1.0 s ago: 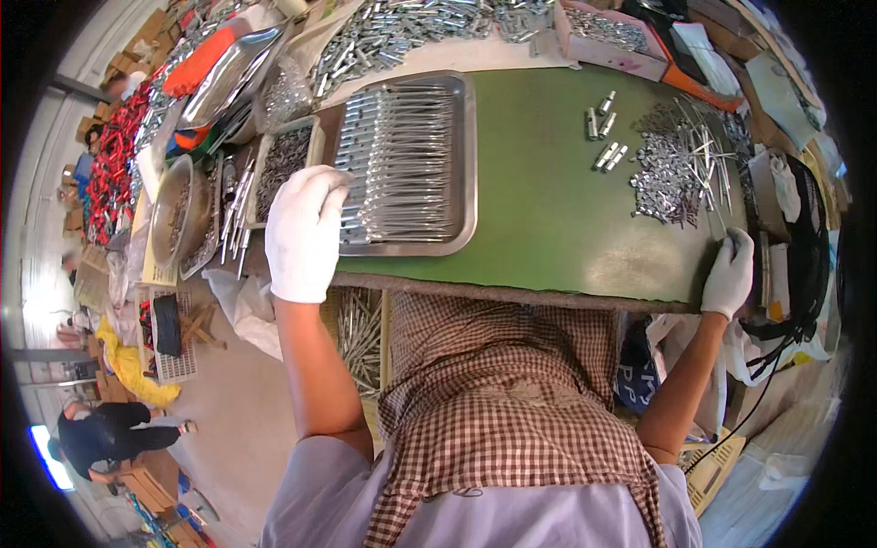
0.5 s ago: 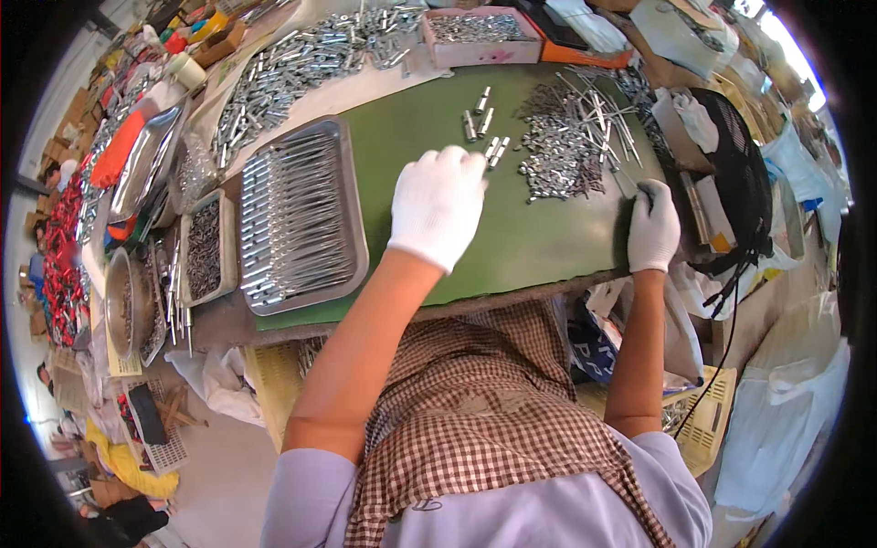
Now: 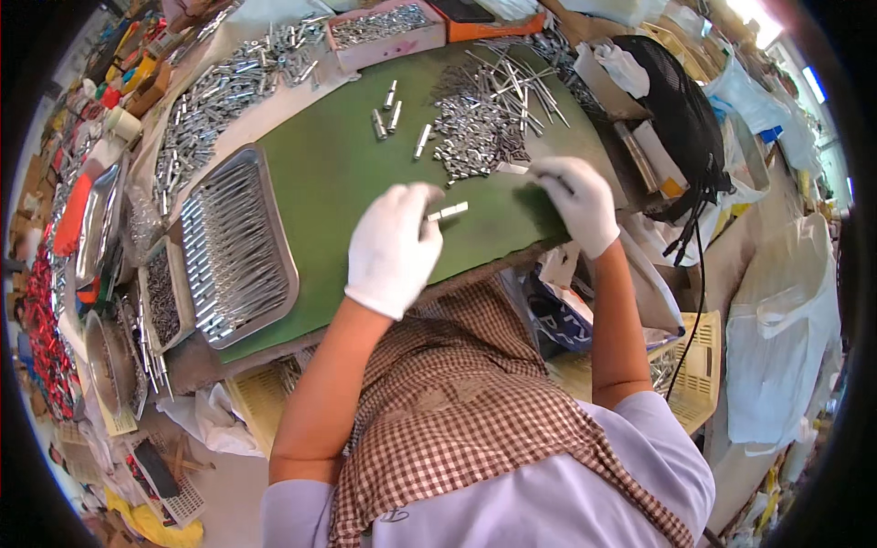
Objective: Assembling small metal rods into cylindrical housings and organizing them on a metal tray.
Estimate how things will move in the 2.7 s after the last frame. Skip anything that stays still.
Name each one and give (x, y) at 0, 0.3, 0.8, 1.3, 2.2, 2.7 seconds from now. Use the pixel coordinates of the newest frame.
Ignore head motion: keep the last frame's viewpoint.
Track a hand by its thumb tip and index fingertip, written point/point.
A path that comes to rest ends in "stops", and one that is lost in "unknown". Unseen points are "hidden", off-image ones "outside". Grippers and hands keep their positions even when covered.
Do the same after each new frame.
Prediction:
cylindrical metal housing: (448, 211) (463, 232) (466, 232) (468, 231) (468, 236) (468, 239)
thin metal rod: (518, 169) (500, 217) (489, 221) (500, 216) (503, 220) (504, 222)
left hand: (420, 219)/(428, 198) (451, 242)/(454, 227) (457, 241)/(454, 235) (456, 241)/(456, 235) (455, 243)/(449, 233) (458, 246)/(457, 240)
right hand: (547, 182)/(542, 170) (529, 218)/(522, 210) (514, 212)/(511, 206) (520, 167)/(523, 162) (482, 236)/(469, 212) (628, 178)/(641, 150)

